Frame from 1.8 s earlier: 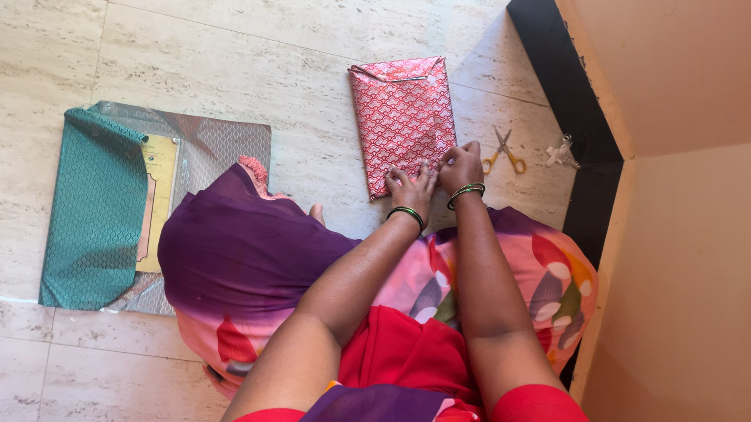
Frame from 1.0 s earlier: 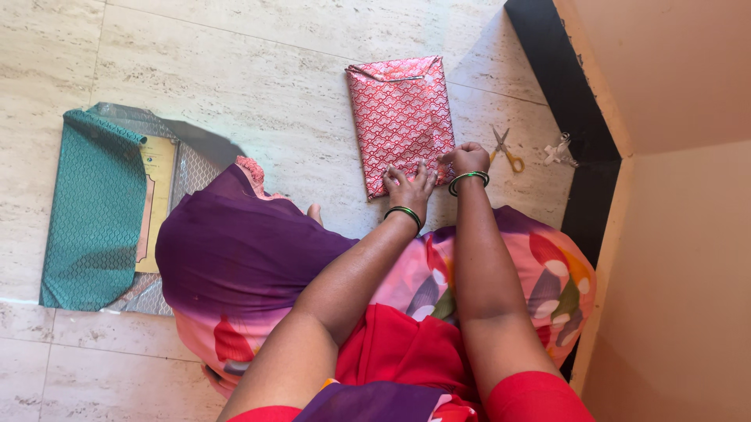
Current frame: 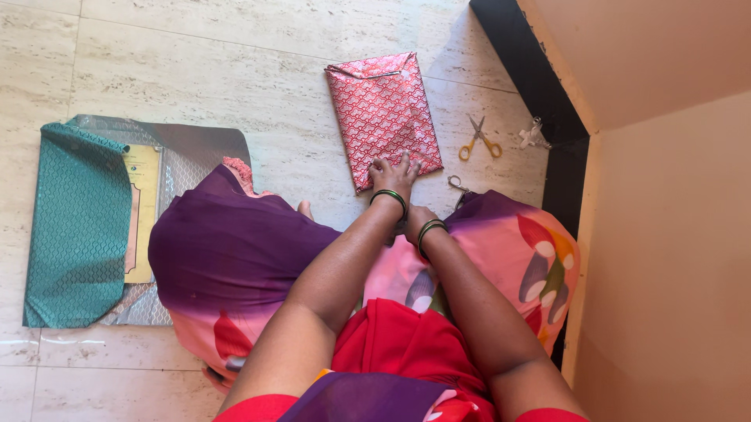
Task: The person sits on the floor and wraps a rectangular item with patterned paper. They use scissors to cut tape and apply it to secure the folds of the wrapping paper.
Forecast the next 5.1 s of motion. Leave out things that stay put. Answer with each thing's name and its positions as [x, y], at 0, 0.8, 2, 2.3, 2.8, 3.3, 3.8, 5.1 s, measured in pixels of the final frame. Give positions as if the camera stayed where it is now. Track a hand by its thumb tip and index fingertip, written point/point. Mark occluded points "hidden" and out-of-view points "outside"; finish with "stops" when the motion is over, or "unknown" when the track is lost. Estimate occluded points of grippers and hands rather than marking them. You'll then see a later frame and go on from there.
small green and yellow tape roll: hidden [447, 178] [424, 186] [424, 187] [436, 188] [441, 191] [431, 189] [438, 187]
left hand: [403, 181]/[418, 162] [400, 182]/[412, 163] [372, 166]/[365, 154] [372, 178]/[369, 172] [378, 185]/[370, 166] [408, 189]/[402, 171] [424, 193]/[427, 170] [432, 212]/[432, 202]
right hand: [397, 225]/[401, 213] [453, 177]/[451, 162] [428, 185]/[423, 179] [429, 184]/[423, 179] [438, 191]/[439, 183] [447, 195]/[449, 179] [448, 187]/[444, 178] [458, 199]/[460, 178]

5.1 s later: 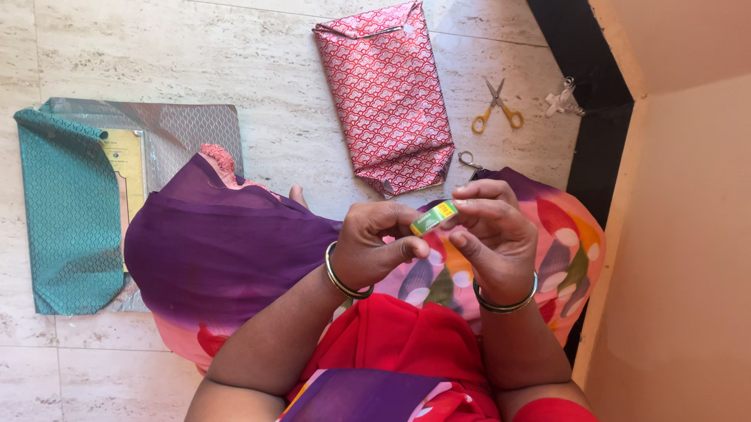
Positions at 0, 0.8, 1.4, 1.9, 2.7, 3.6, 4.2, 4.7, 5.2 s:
small green and yellow tape roll: [434, 217] [437, 213] [435, 204] [432, 214] [442, 220] [442, 219] [438, 217] [434, 218] [430, 202]
left hand: [425, 250]/[428, 231] [426, 238]/[429, 196] [416, 222]/[422, 179] [418, 229]/[427, 187] [431, 234]/[429, 207] [426, 234]/[426, 213] [426, 228]/[424, 208] [418, 222]/[421, 201] [419, 207]/[416, 173]
right hand: [458, 236]/[463, 210] [451, 242]/[451, 190] [450, 226]/[464, 215] [440, 234]/[460, 228] [473, 217]/[449, 205] [459, 217]/[461, 203] [458, 208]/[457, 201] [447, 204]/[451, 208] [446, 192]/[450, 198]

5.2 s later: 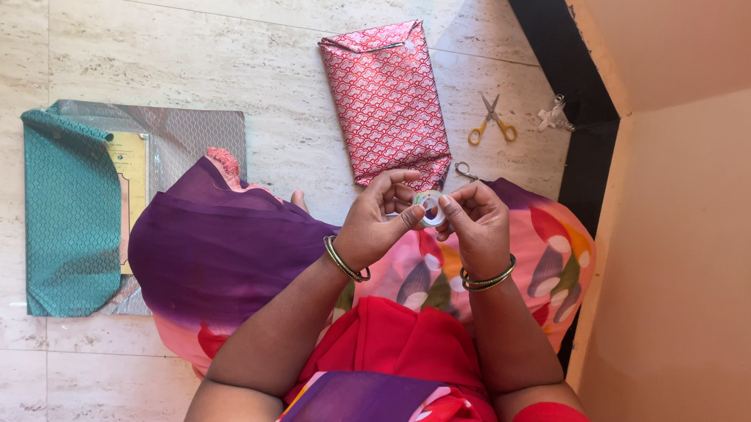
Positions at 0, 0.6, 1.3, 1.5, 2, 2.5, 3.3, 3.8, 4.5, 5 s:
small green and yellow tape roll: [429, 207] [419, 201] [425, 206] [431, 212] [435, 218] [436, 232] [433, 240] [431, 237] [433, 247] [436, 245]
left hand: [420, 212]/[416, 180] [409, 202]/[417, 179] [415, 207]/[416, 196] [417, 213]/[416, 208] [421, 222]/[423, 197] [428, 240]/[428, 225] [426, 243]/[430, 235] [419, 239]/[428, 231] [425, 255]/[426, 246] [431, 246]/[434, 242]
right hand: [445, 198]/[449, 204] [426, 218]/[437, 193] [435, 221]/[442, 195] [436, 232]/[450, 196] [451, 229]/[455, 207] [446, 245]/[454, 226] [442, 257]/[453, 239] [433, 259]/[452, 239] [435, 263]/[457, 254] [440, 267]/[444, 234]

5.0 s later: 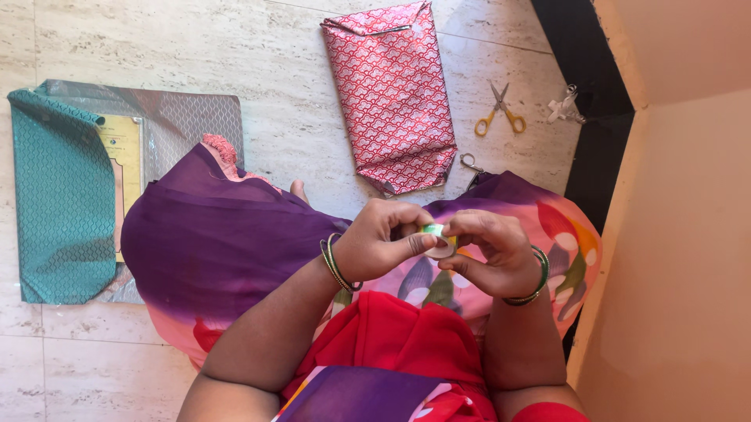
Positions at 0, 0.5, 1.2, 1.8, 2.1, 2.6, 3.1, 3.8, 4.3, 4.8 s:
small green and yellow tape roll: [439, 240] [444, 210] [443, 209] [431, 207] [432, 207] [429, 213] [433, 219] [431, 221] [432, 224] [439, 230]
left hand: [434, 241]/[437, 237] [426, 224]/[435, 184] [431, 233]/[432, 223] [425, 225]/[428, 220] [428, 228]/[432, 222] [430, 237]/[434, 222] [440, 251]/[434, 234] [435, 246]/[432, 231] [438, 252]/[439, 233] [433, 254]/[442, 246]
right hand: [443, 263]/[447, 230] [477, 208]/[462, 190] [443, 220]/[446, 206] [434, 230]/[443, 216] [443, 224]/[450, 218] [435, 229]/[445, 225] [448, 235]/[455, 213] [444, 238]/[443, 232] [446, 248]/[447, 245] [448, 249]/[451, 219]

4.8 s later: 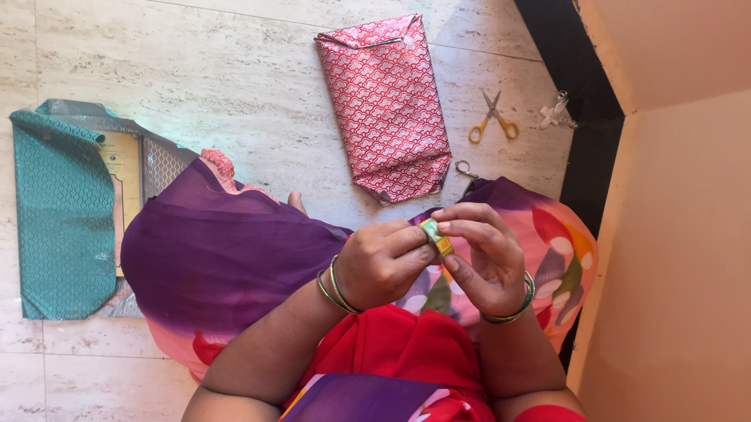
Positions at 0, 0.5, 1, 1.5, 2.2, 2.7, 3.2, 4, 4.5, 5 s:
small green and yellow tape roll: [437, 238] [438, 243] [448, 261] [449, 263] [452, 274] [448, 264] [439, 249] [424, 221] [420, 217] [431, 226]
left hand: [431, 262]/[439, 254] [429, 264]/[441, 251] [433, 278]/[441, 268] [445, 295]/[446, 268] [432, 286]/[444, 269] [424, 277]/[437, 244] [414, 252]/[422, 225] [409, 232]/[416, 193] [409, 228]/[410, 201] [407, 235]/[404, 216]
right hand: [445, 257]/[448, 227] [445, 266]/[451, 249] [450, 252]/[452, 243] [450, 257]/[463, 258] [460, 283]/[479, 260] [464, 284]/[479, 263] [443, 275]/[473, 254] [430, 247]/[450, 227] [429, 239]/[441, 231] [444, 245]/[443, 227]

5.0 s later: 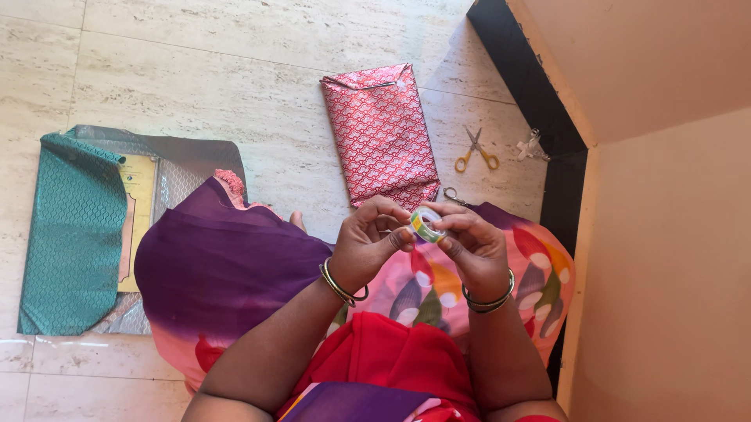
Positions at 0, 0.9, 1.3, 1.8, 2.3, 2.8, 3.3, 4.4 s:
small green and yellow tape roll: [427, 224] [424, 228] [430, 228] [440, 244] [435, 250] [436, 253] [437, 259] [436, 266]
left hand: [406, 233]/[403, 217] [424, 249]/[410, 230] [421, 245]/[415, 228] [430, 265]/[425, 238] [419, 260]/[424, 235] [419, 261]/[417, 241] [416, 272]/[411, 255] [420, 277]/[433, 249]
right hand: [438, 241]/[437, 224] [426, 244]/[432, 231] [426, 244]/[433, 234] [434, 249]/[443, 250] [439, 256]/[467, 260] [444, 259]/[461, 255] [450, 263]/[465, 257] [447, 278]/[460, 268]

